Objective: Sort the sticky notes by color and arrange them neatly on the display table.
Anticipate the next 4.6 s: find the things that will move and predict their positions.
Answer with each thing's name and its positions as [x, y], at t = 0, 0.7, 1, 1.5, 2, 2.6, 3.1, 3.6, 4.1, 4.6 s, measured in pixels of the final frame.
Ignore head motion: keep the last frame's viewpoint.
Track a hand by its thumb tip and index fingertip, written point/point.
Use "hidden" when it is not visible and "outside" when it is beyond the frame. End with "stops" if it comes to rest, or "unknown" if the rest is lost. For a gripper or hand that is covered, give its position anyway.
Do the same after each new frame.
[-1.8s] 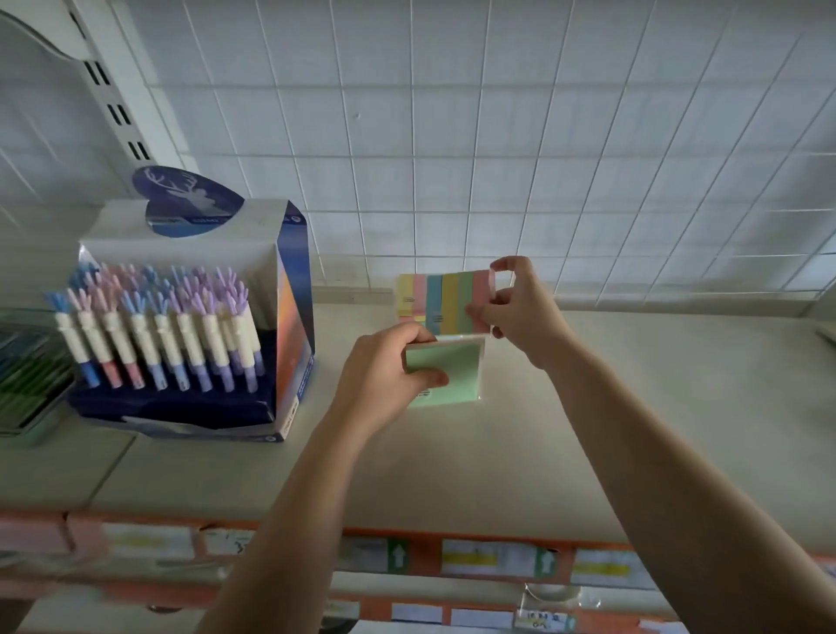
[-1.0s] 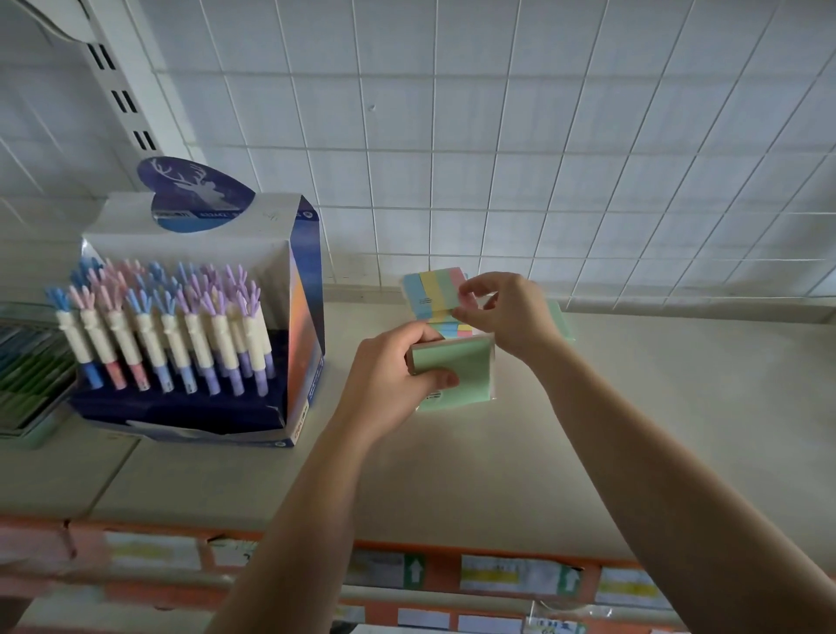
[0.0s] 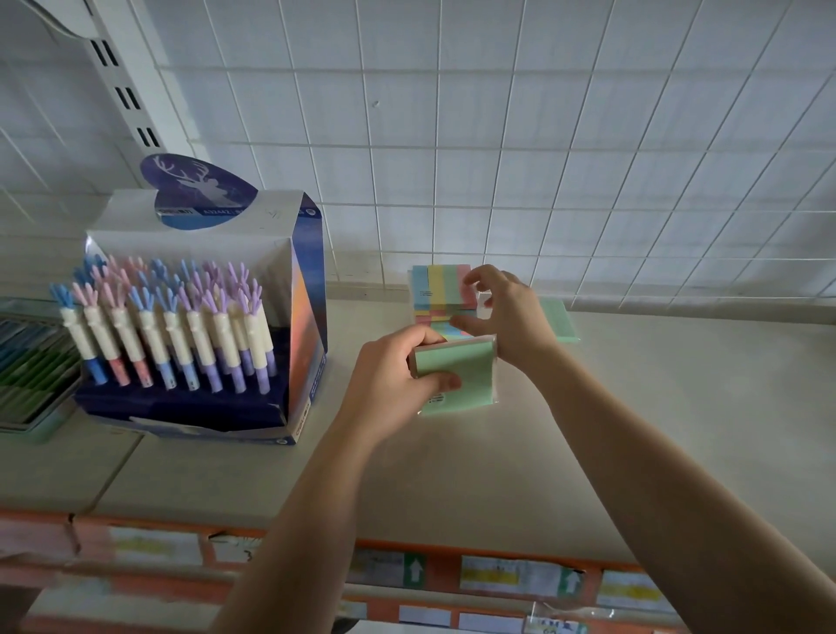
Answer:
green sticky note pad: [456, 375] [536, 340] [560, 328] [551, 323] [546, 317] [542, 313] [554, 315] stops
left hand: [457, 382]/[451, 349] [538, 336]/[532, 309] [564, 322]/[549, 297] [551, 337]/[537, 323] [549, 340]/[536, 310] [539, 337]/[530, 311] [580, 333]/[566, 302] [773, 372]/[761, 345] outside outside
right hand: [454, 323]/[468, 289] [578, 345]/[573, 335] [629, 362]/[623, 354] [633, 367]/[634, 365] [636, 367]/[636, 365] [641, 366]/[637, 365] [652, 370]/[644, 367] [807, 388]/[794, 379] outside outside

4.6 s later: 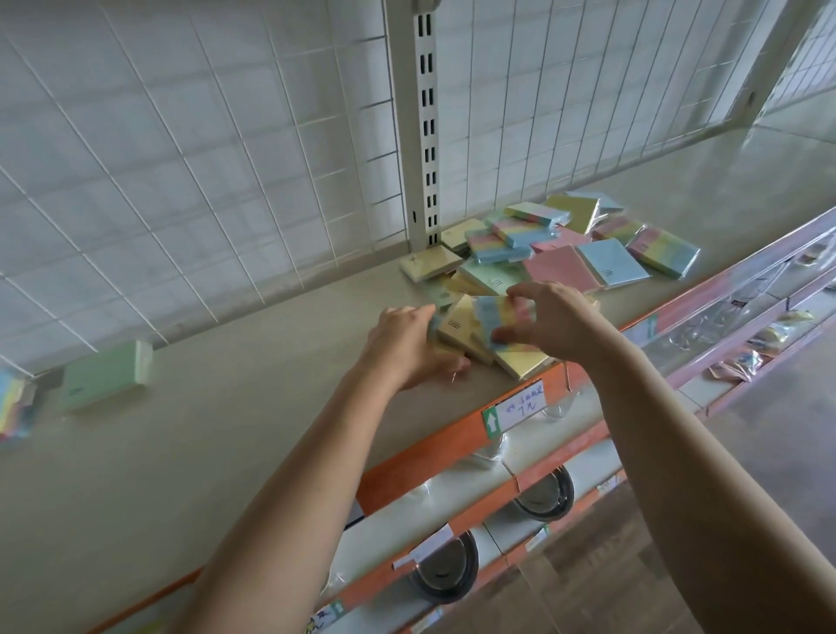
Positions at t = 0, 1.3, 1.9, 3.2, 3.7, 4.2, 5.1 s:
rainbow striped sticky note pad: [441, 342] [280, 358] [33, 433] outside outside outside outside
rainbow striped sticky note pad: [506, 320] [360, 311] [99, 381] outside outside outside hidden
left hand: [472, 366]/[440, 331] [272, 355]/[256, 352] outside outside outside outside outside
right hand: [487, 338]/[505, 291] [370, 302]/[366, 292] [93, 365]/[105, 359] outside outside [10, 441]/[13, 425] [36, 456]/[32, 456]

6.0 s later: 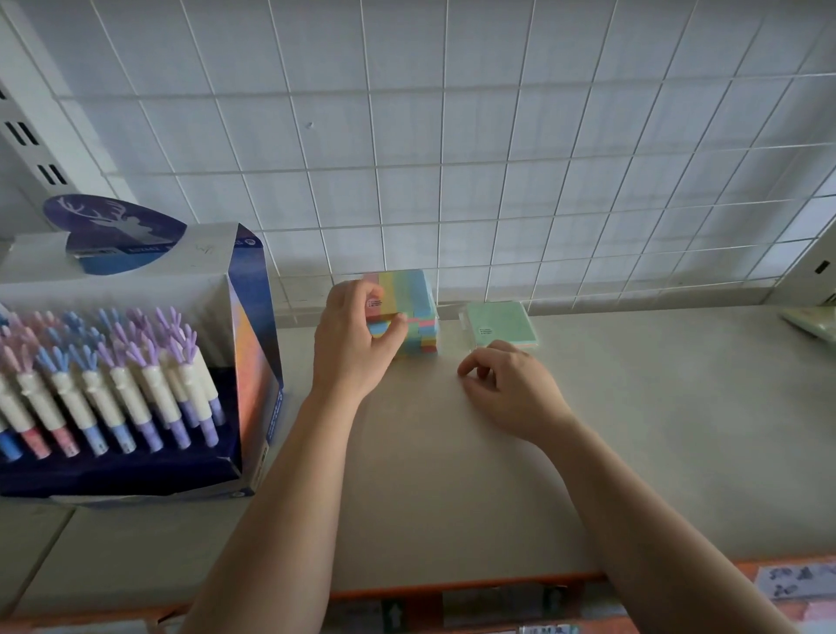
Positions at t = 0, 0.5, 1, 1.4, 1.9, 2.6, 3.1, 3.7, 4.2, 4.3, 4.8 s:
rainbow striped sticky note pad: [397, 295] [400, 294] [401, 296] [401, 295] [380, 298] stops
yellow sticky note pad: hidden hidden hidden hidden outside outside outside outside outside outside [671, 361]
left hand: [398, 318]/[380, 298] [404, 315]/[383, 298] [388, 330]/[381, 293] [404, 316]/[381, 295] [508, 298]/[495, 286] outside outside outside outside outside [653, 359]/[653, 336]
right hand: [469, 379]/[461, 376] [469, 379]/[460, 377] [471, 377]/[462, 376] [472, 378]/[463, 375] [564, 352]/[555, 344] outside outside outside outside outside [736, 339]/[731, 319]

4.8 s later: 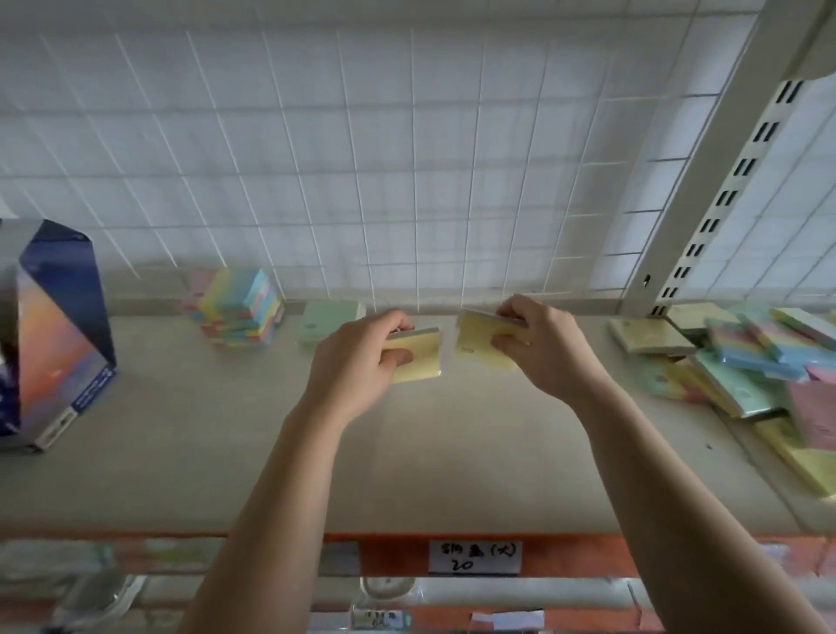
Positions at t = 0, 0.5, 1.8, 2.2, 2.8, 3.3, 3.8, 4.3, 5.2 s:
yellow sticky note pad: [410, 356] [357, 357] [381, 334] [415, 318] [423, 320] [423, 318] [416, 313] stops
yellow sticky note pad: [489, 337] [403, 328] [416, 316] hidden hidden hidden hidden hidden hidden
left hand: [410, 355]/[410, 334] [356, 361]/[356, 339] [385, 341]/[376, 309] [420, 320]/[411, 294] [432, 342]/[419, 327] [417, 338]/[424, 321] [462, 331]/[466, 313] [627, 361]/[632, 343] [668, 325]/[653, 305]
right hand: [497, 340]/[496, 322] [434, 333]/[426, 304] [440, 352]/[450, 318] [469, 365]/[478, 360] [475, 364]/[482, 356] [476, 364]/[483, 354] [503, 364]/[502, 358] [696, 378]/[688, 358] [799, 441]/outside

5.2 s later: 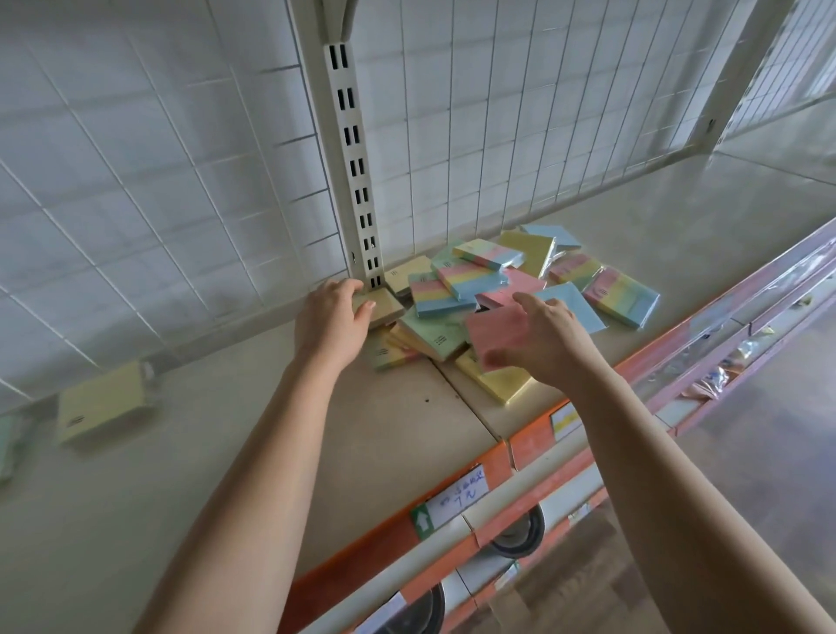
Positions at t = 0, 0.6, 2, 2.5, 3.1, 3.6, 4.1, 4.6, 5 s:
yellow sticky note pad: [375, 307] [369, 309] [62, 428] [57, 457] [63, 445] [61, 432] [84, 407] [105, 392] [105, 388]
pink sticky note pad: [502, 335] [495, 337] [231, 370] [226, 374] [211, 359] stops
left hand: [369, 299]/[357, 283] [384, 325]/[340, 285] [23, 424]/[30, 426] [23, 452]/[27, 455] [24, 447]/[22, 453] [12, 441]/outside [91, 419]/[57, 384] [115, 413]/[83, 411] [114, 410]/[82, 414]
right hand: [481, 363]/[510, 308] [492, 314]/[501, 312] [226, 344]/[230, 330] [201, 407]/[230, 360] [184, 389]/[226, 367] [189, 386]/[228, 351] [208, 404]/[242, 374] [195, 430]/[234, 402] [194, 437]/[231, 413]

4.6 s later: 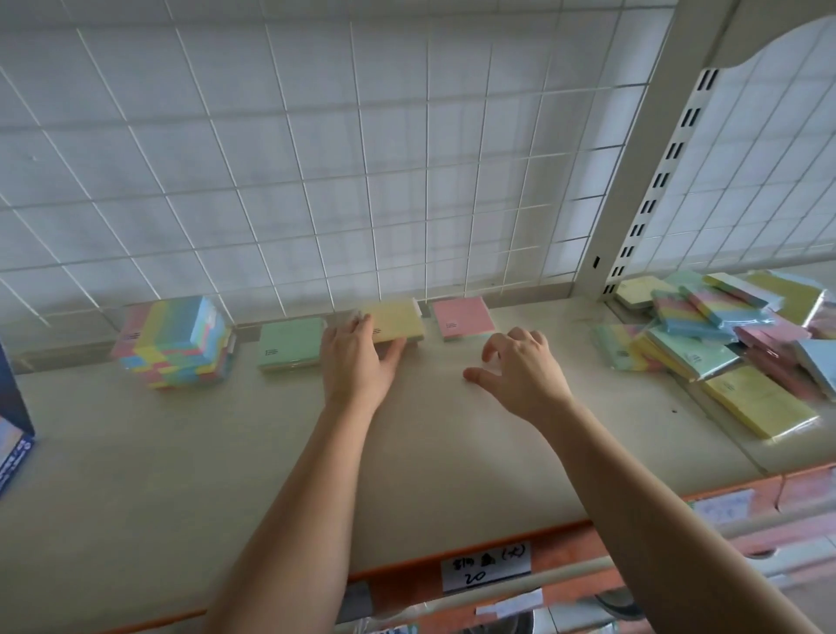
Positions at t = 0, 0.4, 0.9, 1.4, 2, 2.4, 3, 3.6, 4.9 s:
blue sticky note pad: [822, 362] [822, 362] [822, 362] [822, 362] [803, 359] [808, 362] [807, 341] [802, 343] [520, 327]
dark yellow sticky note pad: [759, 401] [759, 401] [759, 401] [759, 401] [759, 401] [759, 401] [767, 404] [776, 409] [437, 343]
left hand: [402, 338]/[373, 330] [397, 337]/[369, 333] [489, 351]/[484, 326] [669, 358]/[652, 334] [723, 345]/[684, 302] [725, 361]/[668, 300] [796, 409]/[763, 362] [817, 457]/[788, 370] [438, 342]/[424, 329]
right hand: [463, 371]/[487, 359] [464, 377]/[486, 367] [532, 368]/[540, 357] [705, 357]/[707, 352] [824, 369]/outside [818, 369]/outside outside outside [540, 318]/[561, 315]

